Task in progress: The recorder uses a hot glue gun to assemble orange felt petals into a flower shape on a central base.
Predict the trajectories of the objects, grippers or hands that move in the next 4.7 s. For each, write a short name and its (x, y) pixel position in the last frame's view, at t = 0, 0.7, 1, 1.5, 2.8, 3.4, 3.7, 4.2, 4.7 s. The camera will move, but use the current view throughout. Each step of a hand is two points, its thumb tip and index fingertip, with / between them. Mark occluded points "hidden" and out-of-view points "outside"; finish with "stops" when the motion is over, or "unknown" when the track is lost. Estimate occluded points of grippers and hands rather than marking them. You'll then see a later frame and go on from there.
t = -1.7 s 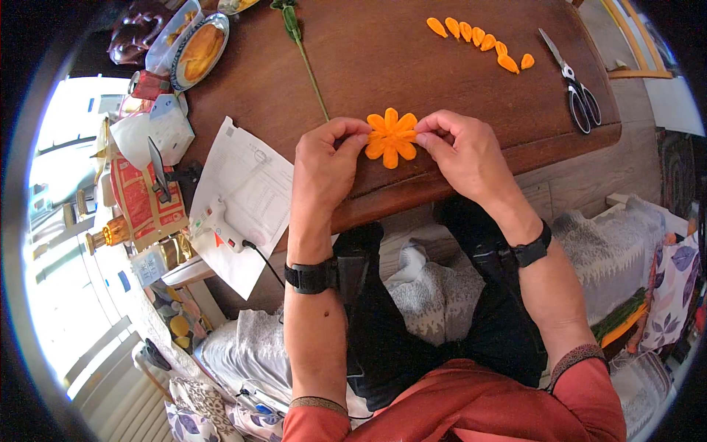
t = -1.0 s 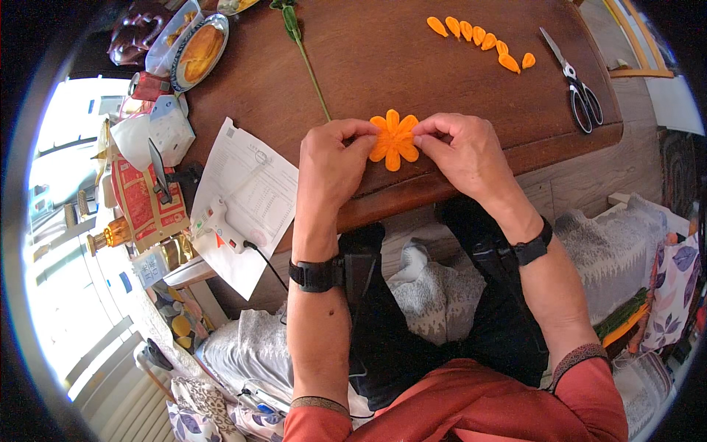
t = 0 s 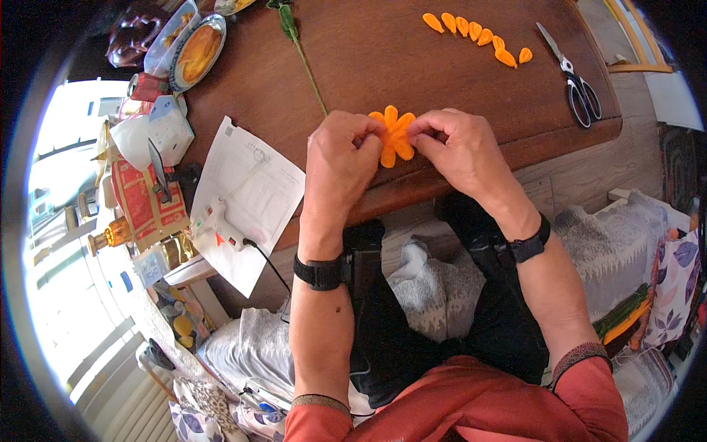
left hand: (373, 133)/(373, 126) (384, 152)/(380, 133) (384, 146)/(384, 135) (386, 141)/(383, 134) (383, 141)/(383, 129) (392, 135)/(385, 129) (394, 132)/(388, 134) (393, 131)/(390, 128) (392, 132)/(388, 126)
right hand: (416, 137)/(417, 131) (411, 144)/(409, 133) (410, 142)/(405, 135) (406, 140)/(404, 133) (404, 131)/(397, 129) (420, 122)/(422, 111) (418, 129)/(420, 122) (416, 119)/(418, 112) (418, 120)/(422, 119)

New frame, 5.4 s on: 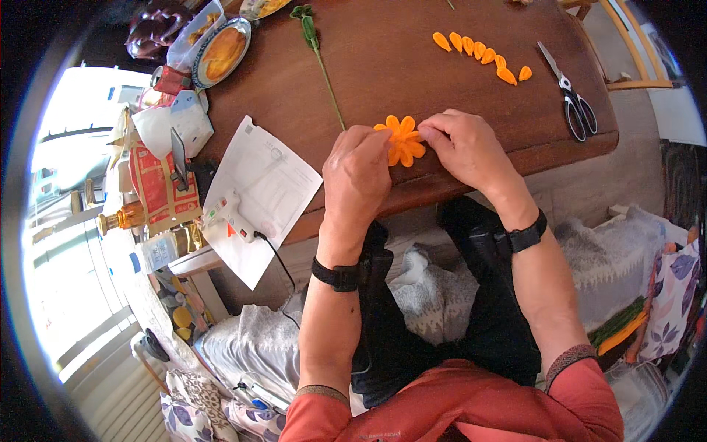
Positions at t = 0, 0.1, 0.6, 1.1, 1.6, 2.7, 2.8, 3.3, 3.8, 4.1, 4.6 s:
white hot glue gun: (231, 214) (231, 214) (231, 214) (233, 204) (238, 216) (537, 121) (517, 126) (498, 135) (488, 145) (478, 147) (462, 157)
left hand: (384, 143)/(384, 133) (369, 144)/(368, 134) (317, 202)/(317, 189) (258, 211)/(254, 229) (270, 241)/(256, 255) (459, 181)/(444, 186) (448, 185)/(431, 187) (416, 160)/(389, 138) (414, 158)/(391, 146) (410, 157)/(393, 150) (394, 154)/(385, 147)
right hand: (426, 126)/(428, 130) (430, 122)/(431, 123) (434, 140)/(437, 129) (350, 241)/(354, 229) (315, 255)/(316, 236) (525, 149)/(498, 124) (510, 156)/(486, 130) (484, 159)/(472, 151) (474, 168)/(466, 166) (466, 170)/(458, 168) (456, 181)/(450, 183)

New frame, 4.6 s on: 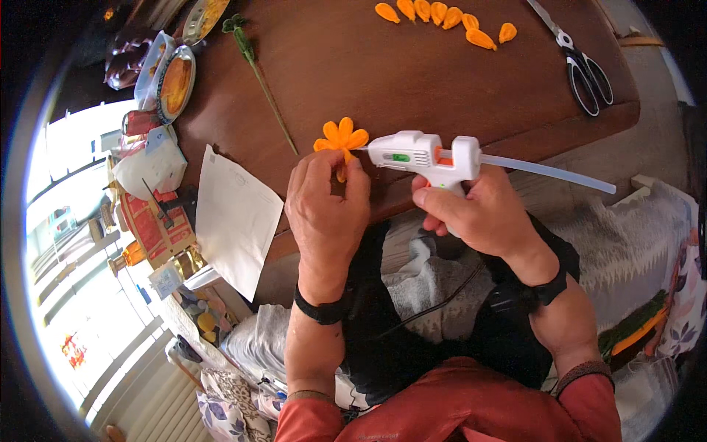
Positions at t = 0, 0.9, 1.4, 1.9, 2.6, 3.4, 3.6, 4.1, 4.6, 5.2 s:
white hot glue gun: (429, 159) (418, 162) (418, 161) (417, 162) (414, 161) (431, 148) (447, 114) (450, 106) (454, 102) (434, 91)
left hand: (352, 162)/(341, 156) (348, 166)/(338, 157) (349, 167)/(339, 157) (351, 166)/(340, 158) (351, 166)/(341, 159) (344, 170)/(345, 159) (346, 172)/(348, 159) (347, 179)/(356, 154) (347, 177)/(353, 158) (342, 162)/(339, 143)
right hand: (423, 190)/(420, 189) (408, 195)/(410, 192) (407, 191)/(413, 193) (408, 192)/(413, 193) (405, 191)/(410, 196) (415, 176)/(412, 175) (431, 134)/(419, 137) (433, 122)/(422, 123) (439, 121)/(433, 123) (434, 126)/(457, 126)

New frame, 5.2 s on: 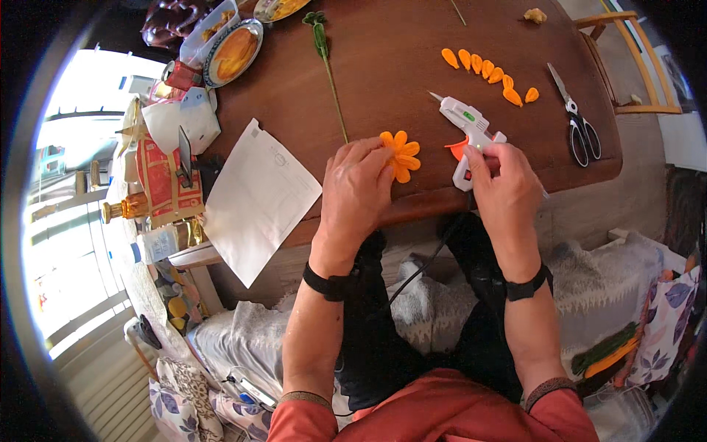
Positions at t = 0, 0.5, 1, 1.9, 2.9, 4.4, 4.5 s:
left hand: (386, 166)/(388, 150) (393, 164)/(391, 151) (392, 162)/(391, 153) (390, 165)/(397, 159) (380, 158)/(381, 148) (376, 152)/(368, 131) (376, 152)/(368, 132)
right hand: (467, 154)/(483, 158) (422, 161)/(422, 153) (418, 167)/(412, 155) (422, 176)/(413, 166) (404, 158)/(404, 149) (410, 152)/(409, 145) (409, 151)/(409, 144)

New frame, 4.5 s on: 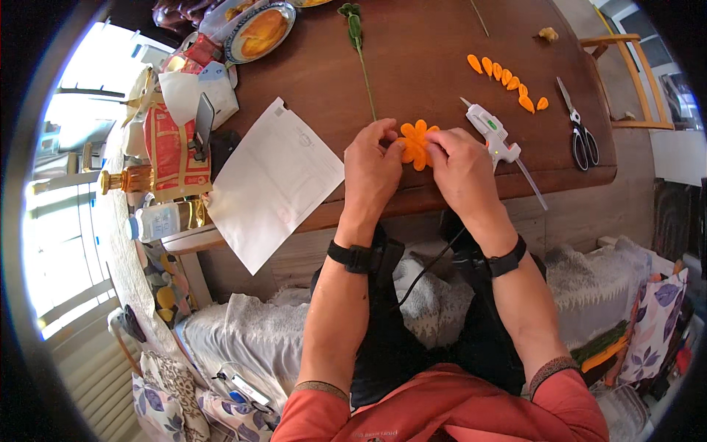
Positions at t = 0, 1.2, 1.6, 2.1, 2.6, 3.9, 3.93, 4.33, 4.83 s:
left hand: (399, 143)/(392, 123) (412, 147)/(416, 140) (393, 152)/(388, 136) (402, 146)/(404, 139) (388, 137)/(381, 126) (401, 140)/(401, 131) (404, 141)/(406, 133) (417, 151)/(428, 144) (418, 157)/(428, 151)
right hand: (434, 144)/(433, 138) (433, 150)/(427, 146) (438, 144)/(432, 134) (426, 149)/(421, 143) (427, 149)/(422, 144) (455, 125)/(453, 117) (460, 124)/(459, 116) (471, 128)/(471, 117) (510, 136)/(509, 137)

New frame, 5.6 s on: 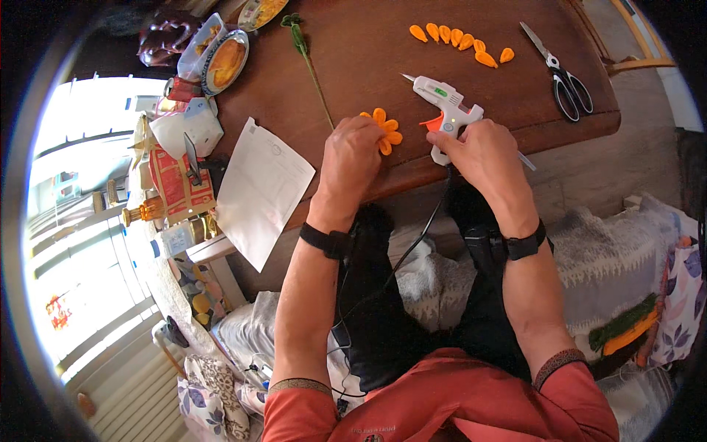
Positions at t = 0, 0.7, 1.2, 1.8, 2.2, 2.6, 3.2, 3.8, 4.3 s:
white hot glue gun: (447, 106) (447, 106) (447, 106) (447, 106) (447, 106) (447, 106) (450, 99) (458, 70) (487, 76)
left hand: (374, 139)/(383, 132) (376, 137)/(383, 131) (373, 139)/(381, 133) (376, 139)/(381, 131) (323, 173)/(323, 164) (341, 325)/(320, 317) (330, 324)/(322, 306) (299, 354)/(303, 347) (456, 345)/(457, 336)
right hand: (431, 138)/(463, 150) (425, 137)/(456, 144) (423, 136)/(456, 144) (424, 134)/(457, 141) (431, 135)/(469, 144) (427, 133)/(465, 141) (438, 127)/(460, 135) (453, 104)/(452, 88) (497, 111)/(466, 89)

